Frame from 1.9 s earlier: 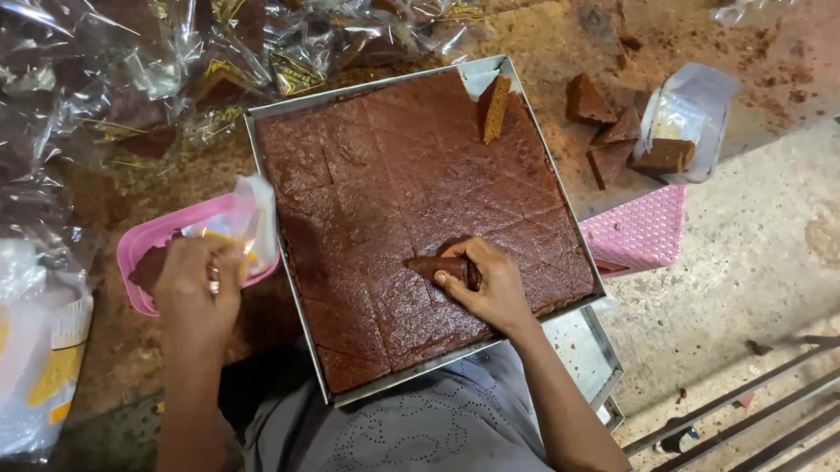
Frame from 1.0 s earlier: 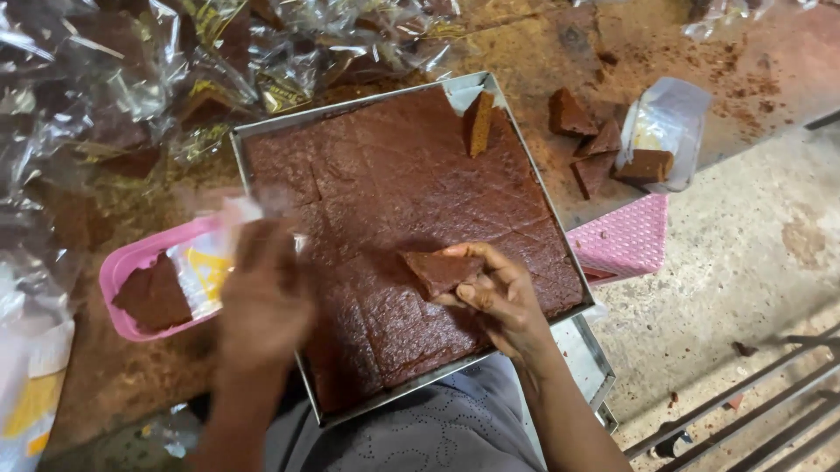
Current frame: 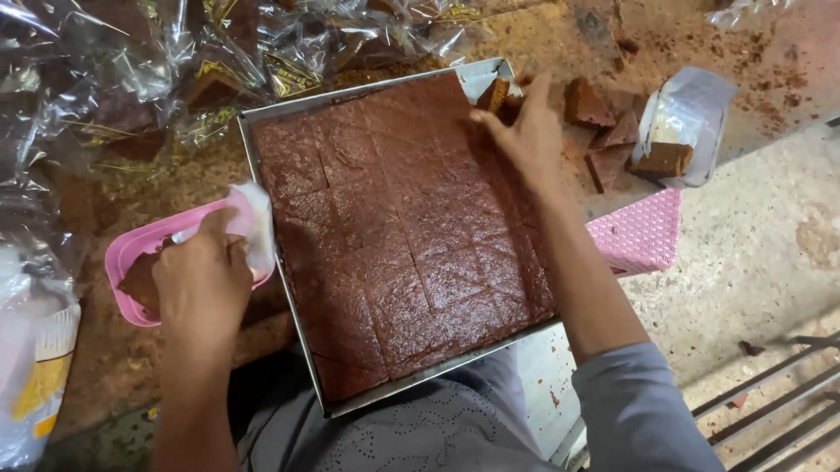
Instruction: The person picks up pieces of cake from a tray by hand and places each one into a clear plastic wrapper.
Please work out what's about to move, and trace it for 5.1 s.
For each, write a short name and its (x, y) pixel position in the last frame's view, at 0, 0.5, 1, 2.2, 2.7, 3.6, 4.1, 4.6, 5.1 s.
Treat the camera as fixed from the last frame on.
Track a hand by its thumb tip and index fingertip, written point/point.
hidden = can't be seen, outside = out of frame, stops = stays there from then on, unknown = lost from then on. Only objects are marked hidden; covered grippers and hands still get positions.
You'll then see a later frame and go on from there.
triangular brown cake piece: (496, 100) (472, 220) (421, 279) (436, 269) (418, 323) hidden hidden hidden hidden
triangular brown cake piece: hidden hidden hidden hidden hidden (511, 117) (495, 181) (480, 197) (494, 200)
triangular brown cake piece: hidden hidden hidden hidden hidden hidden (476, 184) (457, 202) (463, 192)
clear plastic wrapper with gold print: hidden hidden (312, 214) (370, 237) (418, 333) hidden hidden hidden hidden
left hand: (230, 245)/(227, 214) (237, 242)/(247, 234) (340, 264)/(354, 225) (407, 303)/(434, 266) (397, 370)/(411, 320) unknown
right hand: (473, 116)/(527, 82) (488, 230)/(477, 204) (448, 303)/(428, 259) (437, 283)/(448, 259) (427, 296)/(407, 306) (495, 153)/(489, 105) (486, 182)/(490, 161) (476, 224)/(472, 165) (484, 209)/(494, 182)

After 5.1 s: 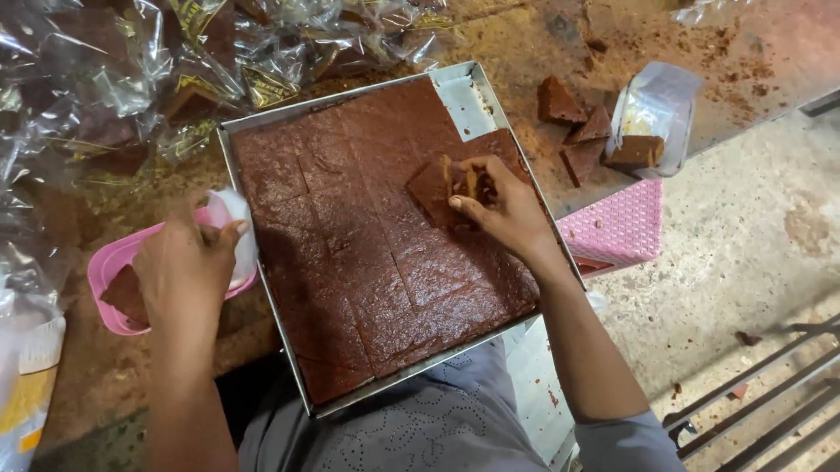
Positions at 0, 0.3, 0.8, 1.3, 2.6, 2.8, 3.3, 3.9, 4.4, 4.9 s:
triangular brown cake piece: (466, 193) (469, 212) (451, 246) (405, 236) hidden hidden hidden hidden hidden hidden
triangular brown cake piece: (432, 185) (427, 190) (427, 190) (427, 190) (425, 257) (412, 220) hidden hidden hidden hidden
triangular brown cake piece: hidden hidden hidden hidden hidden hidden (424, 94) (449, 165) (420, 237) (395, 245)
clear plastic wrapper with gold print: hidden hidden (263, 228) (389, 221) hidden hidden hidden hidden hidden hidden
clear plastic wrapper with gold print: hidden hidden hidden hidden (352, 217) (397, 208) hidden hidden hidden hidden
clear plastic wrapper with gold print: hidden hidden hidden hidden hidden hidden hidden hidden (250, 206) (370, 223)
left hand: (241, 223)/(200, 199) (227, 229)/(206, 238) (273, 256)/(270, 218) (426, 296)/(443, 243) (379, 288)/(397, 222) (426, 279)/(450, 251) (218, 240)/(204, 199) (224, 241)/(222, 235) (298, 238)/(307, 213) (413, 301)/(435, 236)
right hand: (457, 202)/(465, 175) (473, 220)/(482, 207) (469, 263)/(467, 227) (406, 274)/(404, 268) (413, 267)/(437, 241) (438, 229)/(450, 187) (420, 78)/(432, 82) (455, 175)/(463, 150) (434, 254)/(432, 209) (417, 296)/(410, 290)

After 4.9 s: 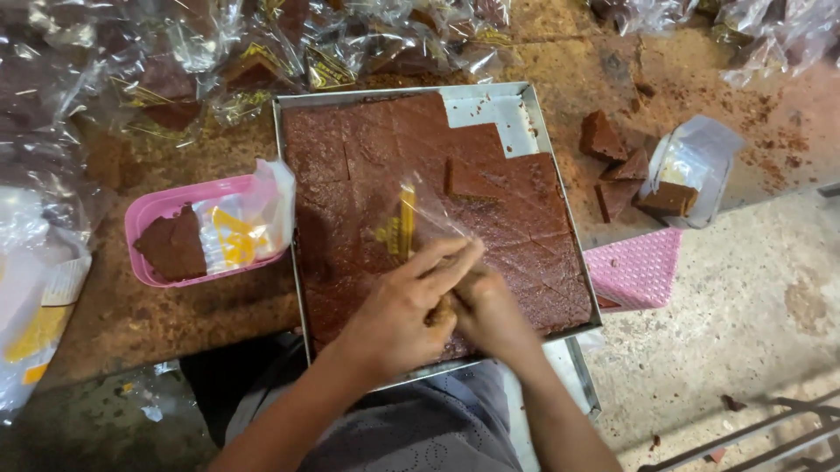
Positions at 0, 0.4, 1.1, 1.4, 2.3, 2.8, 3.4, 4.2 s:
triangular brown cake piece: (470, 181) (470, 181) (437, 239) (422, 254) (453, 256) hidden hidden hidden
triangular brown cake piece: hidden hidden (476, 135) (476, 135) (476, 135) (477, 134) (428, 258) hidden
clear plastic wrapper with gold print: hidden hidden (286, 194) (320, 185) (451, 248) hidden hidden hidden
left hand: (451, 307)/(488, 248) (259, 205)/(261, 178) (297, 202)/(302, 194) (336, 208)/(334, 196) (420, 264)/(454, 243) (280, 205)/(256, 199) (364, 262)/(379, 171) (279, 212)/(273, 174)
right hand: (443, 303)/(436, 296) (489, 147)/(507, 124) (461, 238)/(450, 223) (441, 285)/(427, 240) (454, 288)/(462, 285) (479, 149)/(482, 119) (447, 270)/(444, 240) (460, 135)/(477, 130)

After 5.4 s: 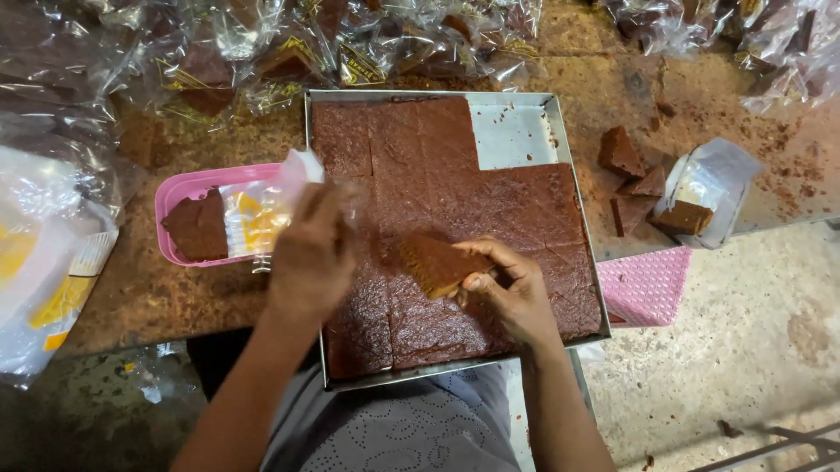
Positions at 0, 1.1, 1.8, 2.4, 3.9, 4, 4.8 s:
triangular brown cake piece: (440, 264) (488, 253) hidden hidden hidden hidden hidden
triangular brown cake piece: (556, 176) (556, 176) (581, 171) (492, 240) hidden hidden hidden
triangular brown cake piece: hidden hidden (545, 187) (545, 187) (472, 255) (459, 267) (497, 243)
clear plastic wrapper with gold print: (335, 207) (479, 244) hidden hidden hidden hidden hidden
clear plastic wrapper with gold print: hidden hidden hidden hidden (350, 174) (382, 194) (494, 240)
left hand: (344, 225)/(360, 191) (459, 254)/(496, 237) (269, 204)/(289, 198) (463, 264)/(486, 249) (365, 263)/(390, 175) (405, 267)/(432, 193) (445, 241)/(460, 235)
right hand: (465, 279)/(460, 252) (495, 266)/(485, 279) (567, 200)/(582, 157) (479, 248)/(504, 226) (493, 283)/(473, 222) (468, 285)/(464, 246) (521, 246)/(499, 244)

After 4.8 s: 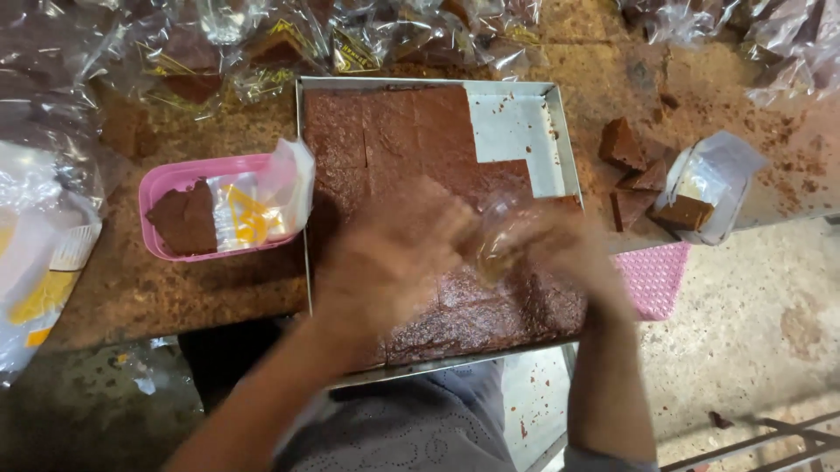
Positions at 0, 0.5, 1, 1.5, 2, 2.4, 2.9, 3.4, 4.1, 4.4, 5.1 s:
triangular brown cake piece: (512, 172) (515, 160) (487, 234) (461, 238) (442, 223) hidden hidden hidden hidden hidden hidden
triangular brown cake piece: hidden hidden hidden hidden hidden hidden (446, 134) (443, 232) (453, 238) hidden hidden
triangular brown cake piece: hidden hidden hidden hidden hidden hidden hidden (507, 116) (507, 116) (520, 132) (461, 232)
clear plastic wrapper with gold print: hidden hidden hidden (426, 185) (428, 211) hidden hidden hidden hidden hidden hidden
clear plastic wrapper with gold print: hidden hidden hidden hidden hidden hidden hidden (341, 185) (436, 225) hidden hidden
left hand: (442, 237)/(458, 232) (291, 194)/(272, 183) (274, 217)/(295, 192) (436, 264)/(460, 206) (457, 293)/(500, 242) (289, 190)/(287, 152) (284, 190)/(294, 183) (375, 247)/(405, 169) (426, 273)/(465, 223) (279, 188)/(282, 154) (365, 213)/(374, 193)
right hand: (521, 242)/(499, 240) (515, 180)/(524, 157) (520, 242)/(501, 211) (456, 244)/(463, 236) (458, 256)/(453, 258) (493, 86)/(494, 84) (460, 169)/(473, 159) (469, 250)/(483, 219) (463, 249)/(465, 263) (532, 139)/(519, 106) (485, 252)/(482, 221)

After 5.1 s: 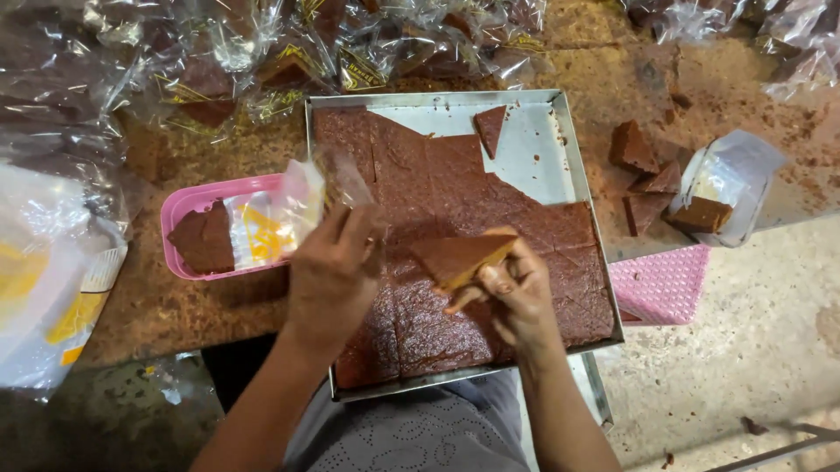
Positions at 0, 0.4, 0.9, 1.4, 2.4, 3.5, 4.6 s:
triangular brown cake piece: (461, 257) (447, 259) (429, 239) hidden hidden hidden hidden
triangular brown cake piece: (490, 128) (490, 128) (490, 128) (489, 124) (421, 259) hidden hidden
triangular brown cake piece: (462, 148) (462, 148) (462, 148) (462, 148) (462, 148) (451, 146) (436, 267)
clear plastic wrapper with gold print: (336, 184) (374, 202) (417, 230) hidden hidden hidden hidden
left hand: (371, 235)/(379, 217) (390, 268)/(418, 225) (459, 308)/(489, 270) (295, 205)/(294, 193) (382, 276)/(400, 184) (294, 216)/(283, 202) (278, 245)/(292, 228)
right hand: (490, 270)/(486, 239) (464, 273)/(467, 259) (453, 301)/(448, 283) (481, 138)/(506, 133) (434, 291)/(427, 270) (461, 159)/(468, 136) (465, 287)/(451, 255)

